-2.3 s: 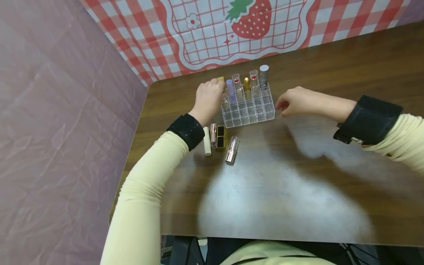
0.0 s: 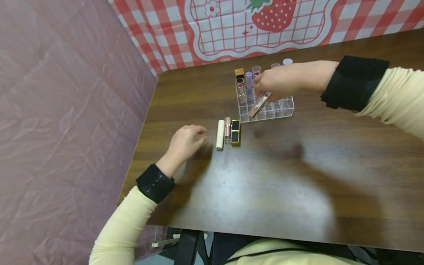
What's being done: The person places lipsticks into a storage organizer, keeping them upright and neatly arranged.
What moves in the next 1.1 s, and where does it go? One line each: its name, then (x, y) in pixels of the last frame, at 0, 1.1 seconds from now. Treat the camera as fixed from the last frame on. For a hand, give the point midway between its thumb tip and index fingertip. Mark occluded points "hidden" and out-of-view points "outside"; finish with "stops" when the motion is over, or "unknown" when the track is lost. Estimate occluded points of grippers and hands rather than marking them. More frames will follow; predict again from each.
clear-capped rose-gold lipstick: (260, 105) (248, 87)
right hand: (269, 100) (254, 86)

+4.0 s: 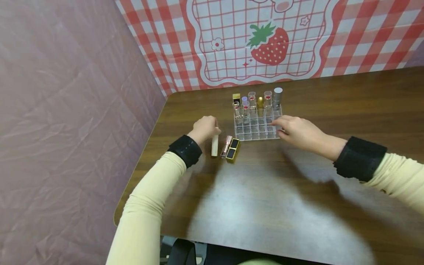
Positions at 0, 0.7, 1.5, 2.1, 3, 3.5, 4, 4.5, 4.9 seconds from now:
cream lipstick tube: (215, 144) (235, 98) (257, 106) (256, 109) stops
black and gold square lipstick: (233, 150) (233, 150) (233, 150) (233, 150) (233, 150) (233, 150) (233, 150) (232, 151) (237, 138)
left hand: (221, 131) (239, 85) (264, 96) (262, 94) (234, 102) (214, 136) (208, 144) (207, 142) (211, 140)
right hand: (278, 129) (290, 129) (301, 130) (299, 130) (292, 131) (254, 132) (237, 144) (238, 144) (242, 135)

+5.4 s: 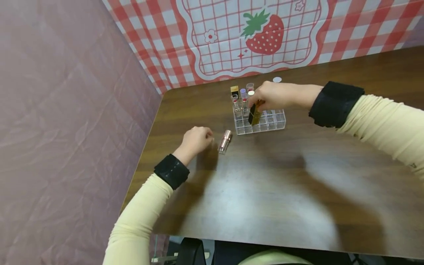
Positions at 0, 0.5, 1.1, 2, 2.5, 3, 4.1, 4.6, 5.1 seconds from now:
black and gold square lipstick: (255, 114) (267, 97) (261, 99) (261, 103) stops
slim pink metallic lipstick: (225, 141) (225, 141) (225, 141) (225, 141) (223, 141) (224, 140) (252, 94) (267, 95) (266, 97)
left hand: (216, 136) (219, 137) (219, 137) (223, 138) (220, 144) (225, 147) (260, 92) (277, 94) (276, 93)
right hand: (256, 109) (266, 91) (263, 94) (262, 97) (272, 96) (301, 109) (339, 113) (352, 115) (354, 118)

